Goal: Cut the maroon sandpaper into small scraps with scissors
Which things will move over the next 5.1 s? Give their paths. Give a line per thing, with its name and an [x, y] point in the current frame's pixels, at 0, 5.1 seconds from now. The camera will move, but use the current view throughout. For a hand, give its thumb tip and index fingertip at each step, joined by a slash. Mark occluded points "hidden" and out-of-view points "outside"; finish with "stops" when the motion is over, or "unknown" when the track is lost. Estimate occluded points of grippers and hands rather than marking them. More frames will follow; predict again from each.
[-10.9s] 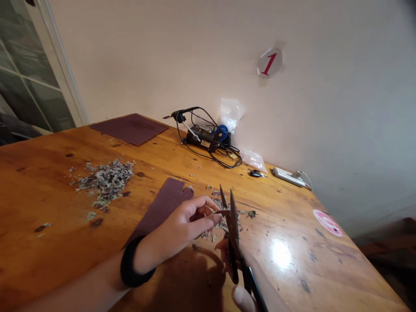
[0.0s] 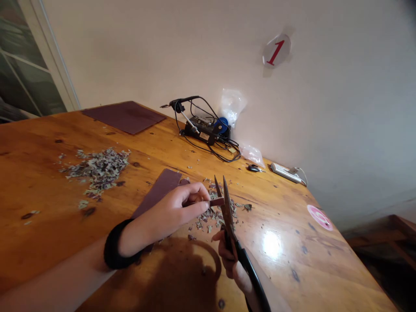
right hand: [212, 241]/[210, 232] [210, 261]/[205, 243]

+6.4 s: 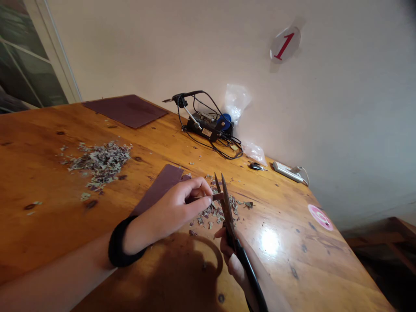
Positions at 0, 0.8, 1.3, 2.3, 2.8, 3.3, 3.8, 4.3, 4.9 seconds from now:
right hand: [219, 256]/[212, 243] [215, 244]/[212, 250] [225, 259]/[210, 249] [220, 252]/[209, 245] [224, 246]/[214, 249] [223, 262]/[209, 247] [210, 247]/[206, 247] unknown

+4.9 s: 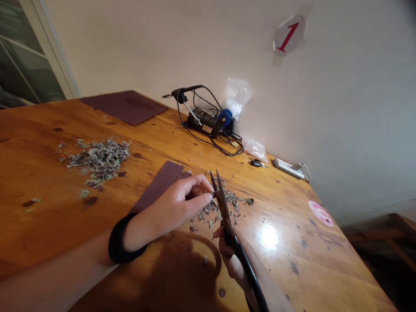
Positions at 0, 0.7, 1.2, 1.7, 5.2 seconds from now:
black-handled scissors: [226, 220] [226, 220] [225, 221] [228, 220] [234, 216]
right hand: [220, 258]/[209, 243] [218, 257]/[209, 242] [221, 252]/[211, 249] [223, 255]/[210, 241] [219, 237]/[211, 230]

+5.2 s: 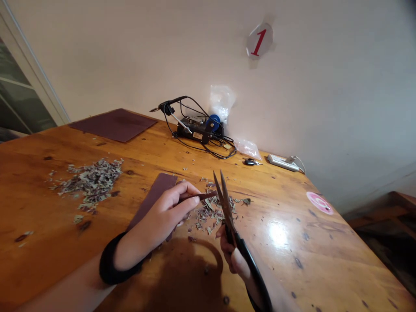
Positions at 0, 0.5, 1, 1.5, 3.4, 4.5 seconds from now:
black-handled scissors: [229, 220] [225, 222] [225, 223] [223, 223] [219, 228] hidden
left hand: [203, 197]/[198, 204] [203, 199]/[200, 205] [204, 199]/[201, 205] [205, 199]/[201, 206] [208, 201]/[199, 213] [208, 202]/[199, 211]
right hand: [215, 244]/[209, 238] [219, 257]/[206, 228] [213, 246]/[207, 238] [211, 240]/[216, 247] [206, 263]/[204, 253] unknown

